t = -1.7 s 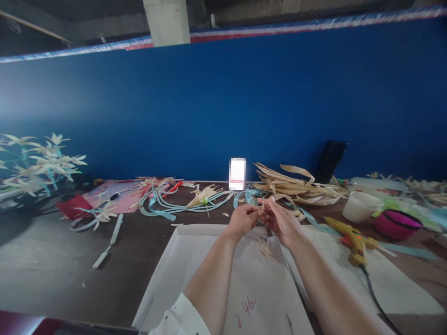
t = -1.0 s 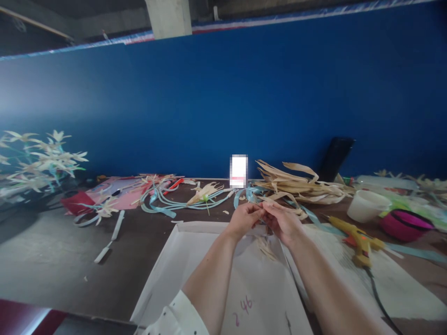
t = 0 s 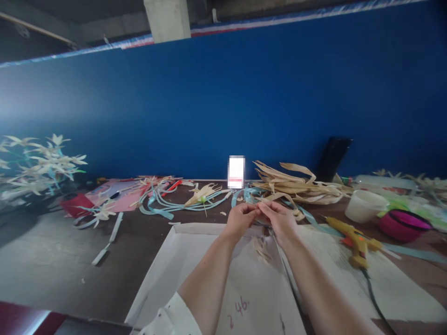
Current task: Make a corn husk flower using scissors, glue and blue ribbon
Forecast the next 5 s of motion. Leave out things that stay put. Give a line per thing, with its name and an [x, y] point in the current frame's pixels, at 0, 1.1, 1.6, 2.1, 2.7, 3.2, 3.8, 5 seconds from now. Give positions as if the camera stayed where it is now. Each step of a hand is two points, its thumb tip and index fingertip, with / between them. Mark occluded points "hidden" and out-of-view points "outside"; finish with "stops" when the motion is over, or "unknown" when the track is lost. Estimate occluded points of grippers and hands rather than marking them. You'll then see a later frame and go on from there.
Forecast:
small corn husk petal: [258, 207] [258, 204] [260, 244] hidden hidden hidden hidden hidden
small corn husk petal: hidden hidden hidden [260, 246] [262, 209] [260, 217] [264, 238] hidden
left hand: [261, 210]/[259, 214] [259, 207]/[257, 210] [253, 203]/[252, 206] [254, 204]/[252, 207] [254, 204]/[253, 207] [254, 206]/[253, 207] [247, 216]/[246, 219] [234, 214]/[233, 214]
right hand: [258, 203]/[258, 205] [260, 203]/[259, 204] [260, 240]/[263, 242] [262, 245]/[262, 246] [261, 209]/[262, 206] [261, 220]/[260, 218] [259, 225]/[262, 235] [261, 209]/[264, 220]

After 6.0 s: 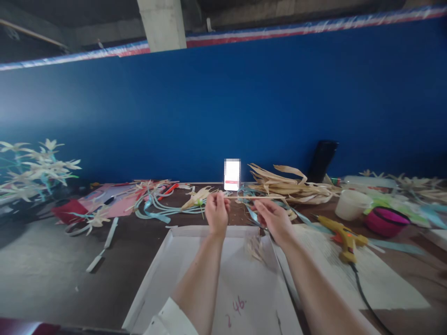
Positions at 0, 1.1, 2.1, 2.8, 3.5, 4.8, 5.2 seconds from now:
thin wooden stick: [250, 197] [273, 204] [272, 198] [254, 202] [251, 209] [268, 199] [250, 210]
small corn husk petal: hidden [253, 233] [254, 212] [246, 201] stops
left hand: [220, 192]/[223, 196] [256, 225]/[254, 227] [253, 215]/[254, 214] [245, 205]/[244, 206] [249, 206]/[249, 207] [246, 207]/[248, 211] [246, 208]/[249, 210]
right hand: [257, 201]/[252, 201] [270, 196]/[267, 199] [259, 204]/[260, 205] [254, 206]/[250, 203] [251, 211]/[247, 202] [268, 204]/[264, 197] [251, 211]/[247, 201]

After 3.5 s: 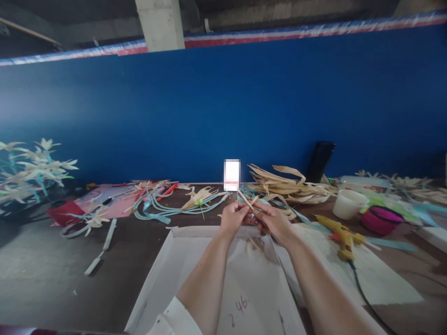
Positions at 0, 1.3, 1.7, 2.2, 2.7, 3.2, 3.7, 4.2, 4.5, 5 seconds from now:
thin wooden stick: [253, 209] [268, 199] [251, 210] [251, 207] [265, 198] [268, 199] [268, 199] [260, 196] [251, 208] [253, 205]
small corn husk petal: [252, 203] [251, 200] [249, 203] [249, 208] [251, 203] [257, 244] hidden hidden hidden hidden
small corn husk petal: hidden hidden hidden hidden hidden hidden [248, 246] [246, 210] [251, 205] [252, 203]
left hand: [250, 206]/[250, 207] [247, 207]/[249, 211] [247, 208]/[250, 210] [248, 210]/[249, 215] [249, 207]/[251, 211] [259, 238]/[256, 243] [250, 244]/[252, 243] [248, 207]/[245, 211] [250, 206]/[247, 208] [251, 207]/[250, 209]
right hand: [253, 211]/[248, 202] [269, 204]/[265, 197] [253, 211]/[248, 201] [256, 211]/[249, 204] [265, 202]/[262, 196] [267, 201]/[264, 200] [266, 201]/[263, 201] [262, 203]/[258, 200] [253, 210]/[249, 205] [255, 208]/[251, 204]

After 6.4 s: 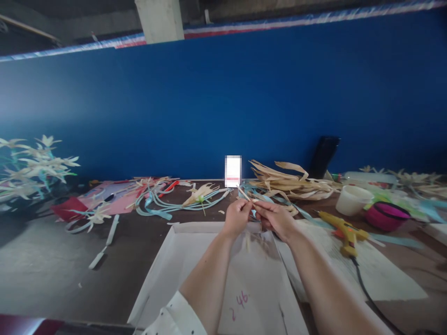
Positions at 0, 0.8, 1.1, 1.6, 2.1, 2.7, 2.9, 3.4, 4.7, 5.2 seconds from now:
thin wooden stick: [253, 203] [256, 201] [271, 195] [251, 205] [257, 197] [272, 198] [273, 195] [269, 196] stops
small corn husk petal: [250, 203] [251, 204] [249, 199] [248, 203] [248, 198] [253, 202] [261, 240] hidden hidden hidden
left hand: [251, 202]/[252, 211] [251, 204]/[251, 213] [247, 202]/[250, 209] [246, 204]/[250, 209] [244, 203]/[248, 208] [252, 206]/[254, 213] [265, 231]/[261, 236] [261, 247]/[258, 244] [253, 240]/[258, 237] [254, 230]/[254, 229]
right hand: [254, 206]/[249, 201] [258, 203]/[252, 197] [269, 198]/[268, 190] [252, 208]/[246, 201] [260, 203]/[257, 194] [269, 199]/[268, 193] [273, 197]/[273, 190] [268, 198]/[267, 192] [267, 198]/[264, 195] [266, 199]/[263, 195]

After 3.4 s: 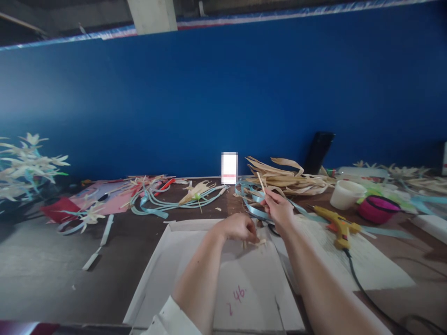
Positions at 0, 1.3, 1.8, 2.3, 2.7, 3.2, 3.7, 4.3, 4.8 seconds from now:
thin wooden stick: [265, 193] [264, 192] [263, 192] [250, 197] [251, 195] [247, 201] stops
small corn husk petal: hidden [252, 233] [250, 226] [244, 200] [247, 201] [250, 198] [246, 201] stops
left hand: [258, 243]/[255, 240] [249, 237]/[255, 233] [250, 226]/[251, 225] [245, 200]/[243, 202] [248, 203]/[247, 202] [249, 203]/[248, 204] [246, 202]/[247, 206] [242, 203]/[244, 211] [242, 203]/[245, 211]
right hand: [264, 194]/[263, 188] [263, 194]/[260, 191] [262, 195]/[260, 192] [254, 202]/[247, 197] [253, 200]/[249, 196] [249, 205]/[244, 201] [250, 203]/[243, 198] [249, 206]/[240, 198] [253, 208]/[243, 195]

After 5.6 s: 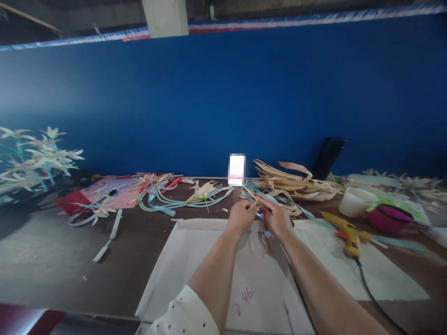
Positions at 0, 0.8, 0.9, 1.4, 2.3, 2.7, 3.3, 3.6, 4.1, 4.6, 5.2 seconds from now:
thin wooden stick: [256, 200] [256, 203] [255, 203] [276, 193] [260, 200] [276, 196] [268, 197] stops
small corn husk petal: [255, 205] [255, 202] [254, 203] [257, 199] [257, 203] [264, 222] [267, 240] hidden hidden hidden hidden
left hand: [253, 206]/[252, 215] [252, 205]/[257, 209] [252, 205]/[256, 210] [253, 205]/[256, 211] [254, 206]/[257, 211] [263, 218]/[265, 224] [266, 235]/[265, 236] [262, 242]/[266, 236] [260, 243]/[262, 240] [261, 238]/[260, 235] [259, 246]/[259, 243]
right hand: [261, 204]/[255, 197] [258, 207]/[251, 201] [257, 207]/[251, 201] [274, 197]/[272, 191] [263, 204]/[257, 199] [276, 198]/[274, 192] [270, 200]/[267, 195] [270, 200]/[266, 195] [269, 200]/[265, 196] stops

